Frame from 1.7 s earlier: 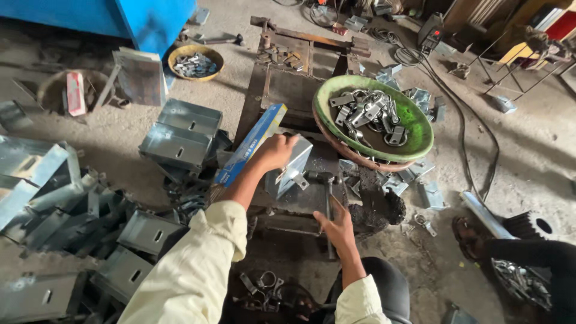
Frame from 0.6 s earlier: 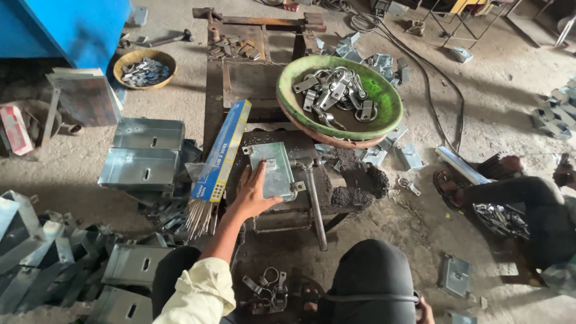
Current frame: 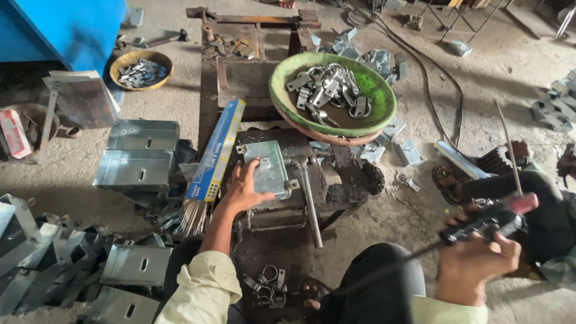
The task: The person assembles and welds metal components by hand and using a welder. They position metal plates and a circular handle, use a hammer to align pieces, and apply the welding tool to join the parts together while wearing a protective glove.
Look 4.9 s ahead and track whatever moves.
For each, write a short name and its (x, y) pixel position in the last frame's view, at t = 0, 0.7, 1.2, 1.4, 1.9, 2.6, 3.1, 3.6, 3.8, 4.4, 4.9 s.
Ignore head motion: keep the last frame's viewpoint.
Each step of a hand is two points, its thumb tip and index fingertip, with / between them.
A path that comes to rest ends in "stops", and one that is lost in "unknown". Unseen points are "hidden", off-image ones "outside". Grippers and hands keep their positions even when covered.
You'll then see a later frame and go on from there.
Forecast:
red and black welding electrode holder: (491, 219) (340, 218) (337, 218) (332, 220) (330, 219) (326, 220) (327, 219) (330, 221) stops
left hand: (271, 195)/(255, 159) (261, 172)/(261, 165) (259, 170)/(260, 164) (257, 168)/(260, 163) (259, 166)/(260, 164) (258, 166)/(261, 165) (258, 165)/(261, 164) (258, 167)/(261, 165) (257, 171)/(260, 165) stops
right hand: (497, 239)/(480, 212) (316, 240)/(349, 212) (313, 240)/(346, 213) (308, 241)/(340, 216) (306, 240)/(337, 216) (303, 242)/(333, 216) (306, 241)/(334, 218) (313, 239)/(334, 216) (321, 236)/(334, 219) (318, 237)/(333, 217) (317, 237)/(338, 214)

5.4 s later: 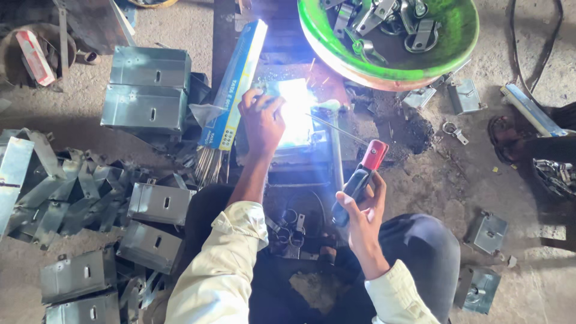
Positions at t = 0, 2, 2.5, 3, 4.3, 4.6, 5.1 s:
metal box with ring handle: (289, 115) (287, 110) (271, 148) (291, 163) (308, 113) (288, 105) (289, 108)
steel hammer: (337, 147) (337, 147) (337, 147) (337, 147) (337, 147) (340, 134) (335, 191)
left hand: (278, 109)/(284, 103) (308, 145)/(258, 124) (235, 175)/(284, 172) (265, 185)/(284, 182) (294, 99)/(276, 84) (281, 75)/(270, 63) (282, 74)/(272, 62)

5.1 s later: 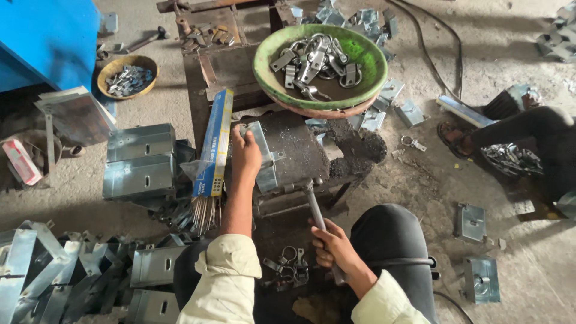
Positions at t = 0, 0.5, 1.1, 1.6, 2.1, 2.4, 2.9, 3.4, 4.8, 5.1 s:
metal box with ring handle: (261, 157) (261, 150) (260, 153) (258, 143) (267, 181) (286, 194) (284, 199) (285, 205) (278, 205) (278, 204)
steel hammer: (318, 219) (313, 165) (302, 167) (321, 171) (313, 176) stops
left hand: (248, 130)/(238, 123) (247, 124)/(236, 117) (244, 124)/(233, 116) (242, 122)/(229, 115) (284, 222)/(296, 200) (291, 235)/(298, 225) (299, 226)/(285, 211) (271, 184)/(263, 170) (294, 247)/(289, 225) (288, 239)/(288, 228)
right hand: (316, 234)/(313, 225) (307, 192)/(313, 166) (307, 188)/(307, 160) (317, 195)/(323, 168) (323, 192)/(317, 177) (308, 221)/(308, 201) (313, 220)/(311, 203) (311, 220)/(307, 201) (307, 223)/(304, 205) (315, 212)/(316, 201)

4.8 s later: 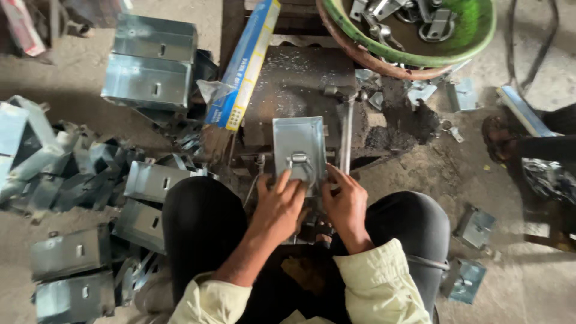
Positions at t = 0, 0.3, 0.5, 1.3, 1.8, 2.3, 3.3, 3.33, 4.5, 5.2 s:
metal box with ring handle: (299, 153) (300, 152) (298, 137) (298, 99) stops
red and black welding electrode holder: hidden hidden hidden hidden (487, 162) (444, 162) (371, 160) (371, 161) (374, 155) (400, 170)
left hand: (306, 202)/(308, 179) (303, 192)/(307, 181) (283, 145)/(287, 146) (255, 133)/(253, 129) (268, 152)/(264, 148) (268, 167)/(262, 163) (249, 153)/(243, 142) (249, 153)/(243, 142) (247, 153)/(242, 144) (197, 142)/(192, 135)
right hand: (326, 182)/(330, 162) (341, 174)/(346, 162) (389, 180)/(390, 169) (470, 242)/(446, 226) (434, 190)/(468, 175) (332, 167)/(375, 143) (339, 185)/(382, 163) (339, 186)/(381, 163) (350, 178)/(387, 152) (357, 194)/(418, 167)

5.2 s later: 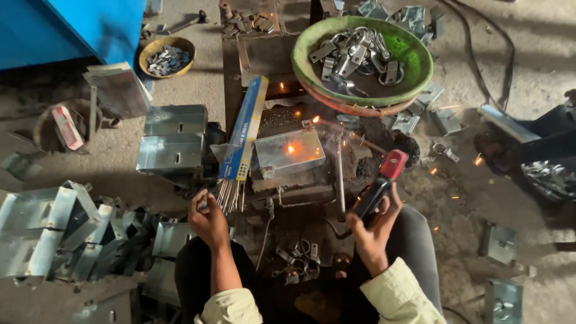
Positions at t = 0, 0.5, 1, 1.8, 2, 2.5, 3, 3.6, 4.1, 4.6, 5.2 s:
metal box with ring handle: (289, 152) (289, 152) (289, 152) (289, 152) (289, 152) (289, 152) (289, 152) (289, 152) (289, 152) (365, 151) outside
red and black welding electrode holder: (378, 187) (233, 223) (218, 213) (223, 206) (225, 204) (231, 203) (243, 218) (464, 244) (465, 256) stops
left hand: (211, 195)/(206, 190) (183, 196)/(181, 192) (182, 196)/(179, 193) (180, 196)/(176, 192) (181, 196)/(177, 192) (180, 195)/(176, 192) (179, 194)/(178, 191) (279, 186)/(254, 151) (289, 182)/(260, 141) (348, 181)/(346, 183) (268, 207)/(264, 187)
right hand: (348, 214)/(392, 182) (277, 252)/(271, 218) (279, 243)/(270, 208) (272, 239)/(267, 205) (271, 238)/(267, 206) (272, 238)/(265, 206) (313, 229)/(338, 205) (482, 237)/(462, 234) (485, 254)/(475, 261) (394, 231)/(397, 212) (510, 298)/(513, 298)

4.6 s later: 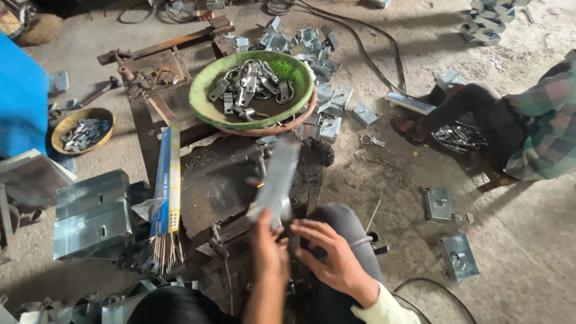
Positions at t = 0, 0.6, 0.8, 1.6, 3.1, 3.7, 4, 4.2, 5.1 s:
metal box with ring handle: (277, 180) (452, 300) (460, 290) hidden hidden hidden hidden hidden hidden
slotted metal box: hidden hidden hidden outside (209, 204) (207, 207) (216, 203) (211, 217) (237, 204)
left hand: (268, 213)/(271, 214) (191, 267)/(184, 248) (107, 322)/(100, 313) outside (222, 221)/(219, 214) (195, 224)/(191, 210) (260, 226)/(244, 217) (255, 230)/(241, 226) (240, 236)/(242, 233)
right hand: (307, 248)/(302, 230) (451, 263)/(454, 261) (450, 247)/(451, 252) (254, 211)/(246, 220) (259, 228)/(256, 219) (265, 223)/(264, 214) (265, 214)/(261, 205) (270, 176)/(263, 165) (248, 120)/(250, 108)

